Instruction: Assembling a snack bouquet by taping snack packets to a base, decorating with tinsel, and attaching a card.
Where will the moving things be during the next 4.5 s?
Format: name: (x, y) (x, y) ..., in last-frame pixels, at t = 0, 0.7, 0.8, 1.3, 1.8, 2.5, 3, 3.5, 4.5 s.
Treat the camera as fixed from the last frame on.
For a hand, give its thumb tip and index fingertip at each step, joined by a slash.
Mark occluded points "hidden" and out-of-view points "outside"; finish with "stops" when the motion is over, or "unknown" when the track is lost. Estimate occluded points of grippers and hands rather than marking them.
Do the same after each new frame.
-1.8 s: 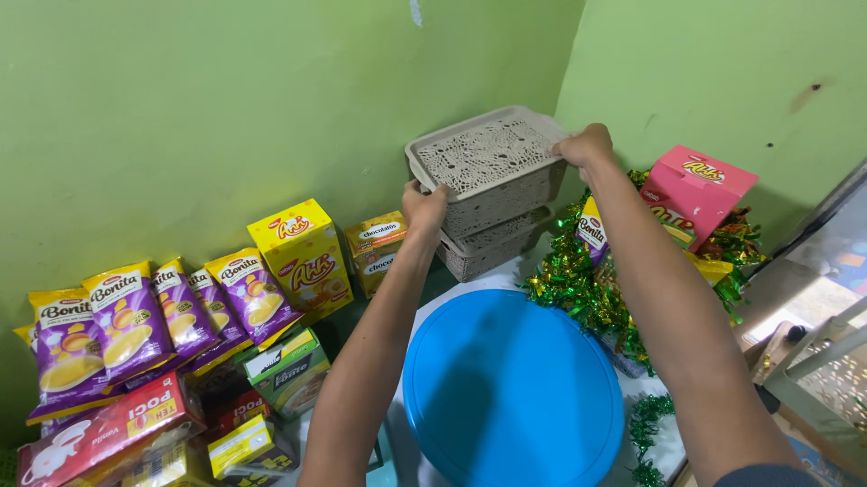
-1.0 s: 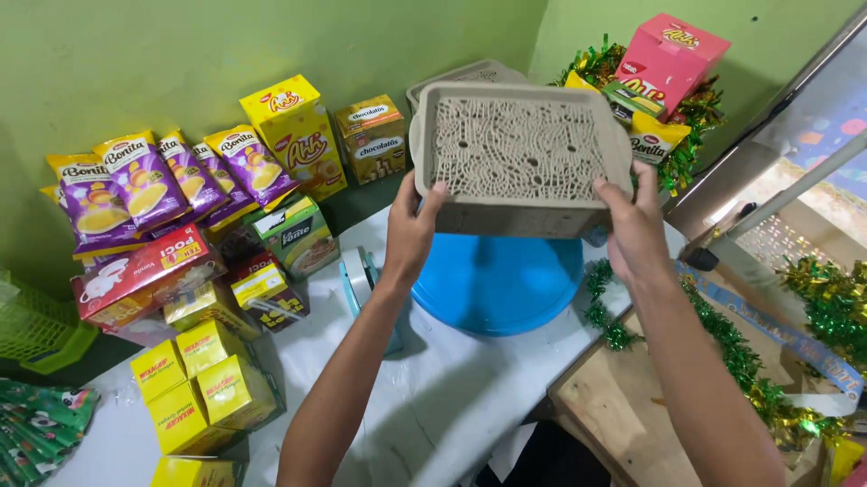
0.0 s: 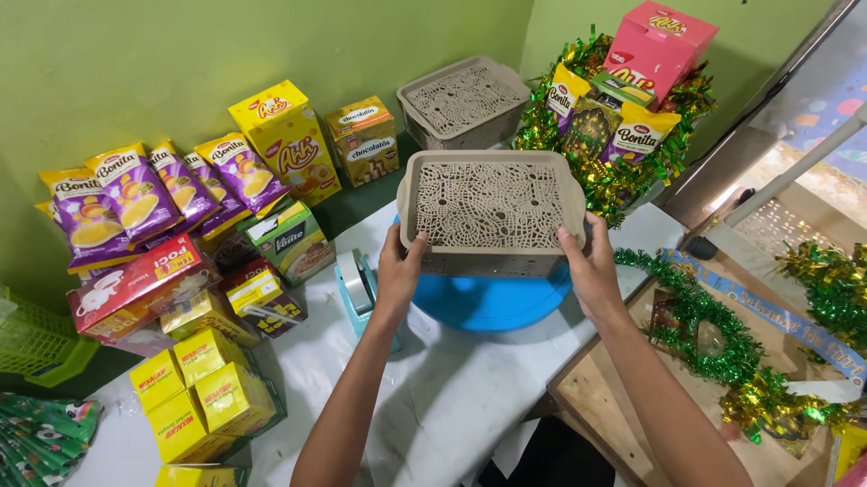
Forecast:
tall yellow Ahh snack box: (286, 143) (286, 143) (286, 143) (286, 143) (286, 143) (286, 143) (293, 144) (278, 72) (496, 110)
left hand: (424, 232)/(415, 218) (419, 226)/(416, 214) (418, 226)/(413, 213) (398, 222)/(403, 215) (412, 231)/(402, 217) (272, 127)/(233, 101) (288, 143)/(241, 101) (254, 45)/outside (455, 184)/(433, 127)
right hand: (562, 228)/(573, 212) (569, 225)/(572, 208) (568, 225)/(569, 210) (584, 220)/(577, 208) (581, 227)/(587, 208) (355, 133)/(352, 112) (314, 127)/(323, 104) (310, 55)/(317, 17) (497, 166)/(510, 118)

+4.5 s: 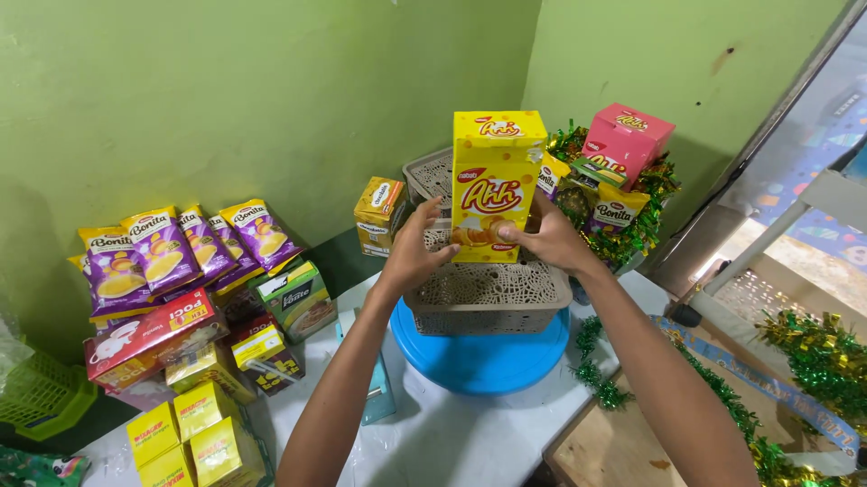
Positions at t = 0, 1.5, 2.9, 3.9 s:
orange Chocolatos box: (382, 215) (381, 194) (382, 203) (382, 203)
left hand: (457, 248)/(438, 199) (378, 217)/(361, 214) (422, 278)/(420, 254) (438, 321)/(435, 291)
right hand: (494, 233)/(505, 193) (374, 212)/(371, 193) (530, 277)/(535, 253) (506, 322)/(507, 276)

